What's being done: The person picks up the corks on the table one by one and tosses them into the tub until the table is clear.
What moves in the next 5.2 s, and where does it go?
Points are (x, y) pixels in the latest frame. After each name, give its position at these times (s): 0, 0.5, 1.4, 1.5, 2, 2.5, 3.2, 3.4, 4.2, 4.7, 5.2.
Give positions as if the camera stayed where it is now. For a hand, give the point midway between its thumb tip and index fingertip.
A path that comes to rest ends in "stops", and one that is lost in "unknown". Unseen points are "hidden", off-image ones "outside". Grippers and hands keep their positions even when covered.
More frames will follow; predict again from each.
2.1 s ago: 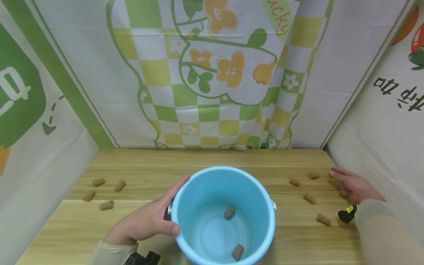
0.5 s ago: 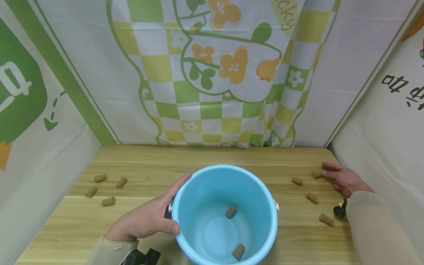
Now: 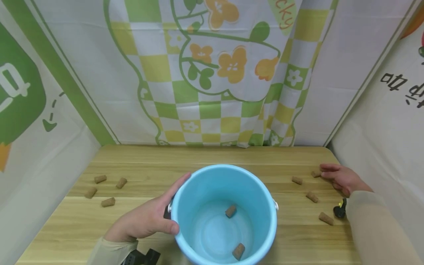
brown cork: (316, 174) (316, 174) (316, 175) (316, 174) (317, 172) (325, 173) (333, 159) (330, 155) (297, 153) (280, 169) (266, 180)
right hand: (311, 168) (309, 169) (308, 172) (308, 172) (308, 170) (315, 170) (327, 156) (322, 152) (289, 152) (272, 167) (259, 177)

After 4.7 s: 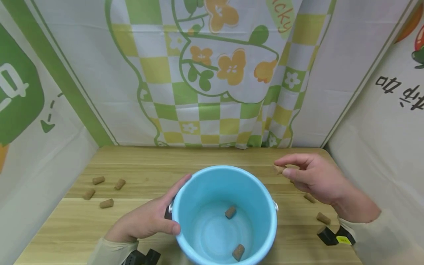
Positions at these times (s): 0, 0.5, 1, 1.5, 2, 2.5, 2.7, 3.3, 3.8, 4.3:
brown cork: (280, 170) (266, 180) (258, 187) (254, 193) (254, 194) (228, 257) stops
right hand: (271, 168) (259, 177) (253, 186) (250, 191) (250, 192) (248, 194) (248, 194) (261, 186) (283, 179) (308, 175)

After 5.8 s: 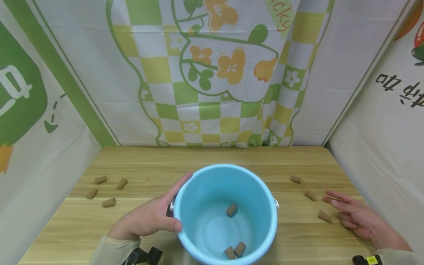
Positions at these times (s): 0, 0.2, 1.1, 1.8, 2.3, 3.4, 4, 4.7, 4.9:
brown cork: (325, 216) (325, 216) (325, 216) (322, 215) (322, 215) (321, 210) (321, 211) (322, 209) (322, 207)
right hand: (321, 195) (320, 195) (310, 203) (308, 205) (311, 208) (311, 206) (311, 206) (314, 204) (314, 202)

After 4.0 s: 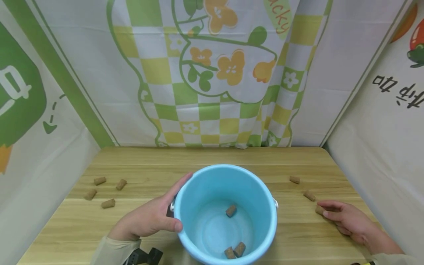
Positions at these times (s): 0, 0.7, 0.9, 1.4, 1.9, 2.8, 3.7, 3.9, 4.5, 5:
brown cork: (320, 211) (321, 209) (321, 207) (320, 201) (318, 196) (311, 189) (299, 179) (294, 177) (268, 182) (259, 187)
right hand: (309, 206) (312, 204) (313, 202) (312, 199) (311, 193) (303, 186) (293, 177) (286, 176) (259, 180) (250, 184)

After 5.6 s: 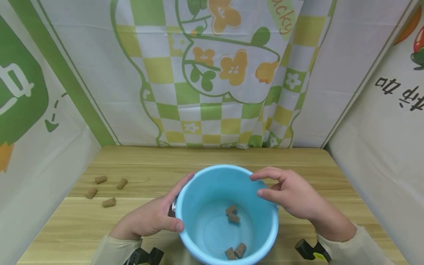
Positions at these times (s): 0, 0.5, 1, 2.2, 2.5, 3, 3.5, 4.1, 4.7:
right hand: (247, 185) (253, 182) (278, 167) (310, 179) (310, 186) (301, 186) (300, 189) stops

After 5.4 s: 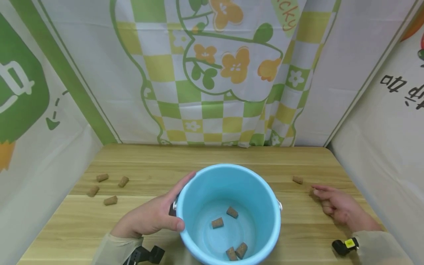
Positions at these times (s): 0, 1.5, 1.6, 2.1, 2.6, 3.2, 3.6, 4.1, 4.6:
brown cork: (313, 193) (291, 175) (289, 175) (274, 183) (259, 187) (254, 192) (226, 255) stops
right hand: (304, 186) (282, 172) (280, 172) (263, 179) (247, 185) (242, 191) (242, 197) (250, 191) (267, 176)

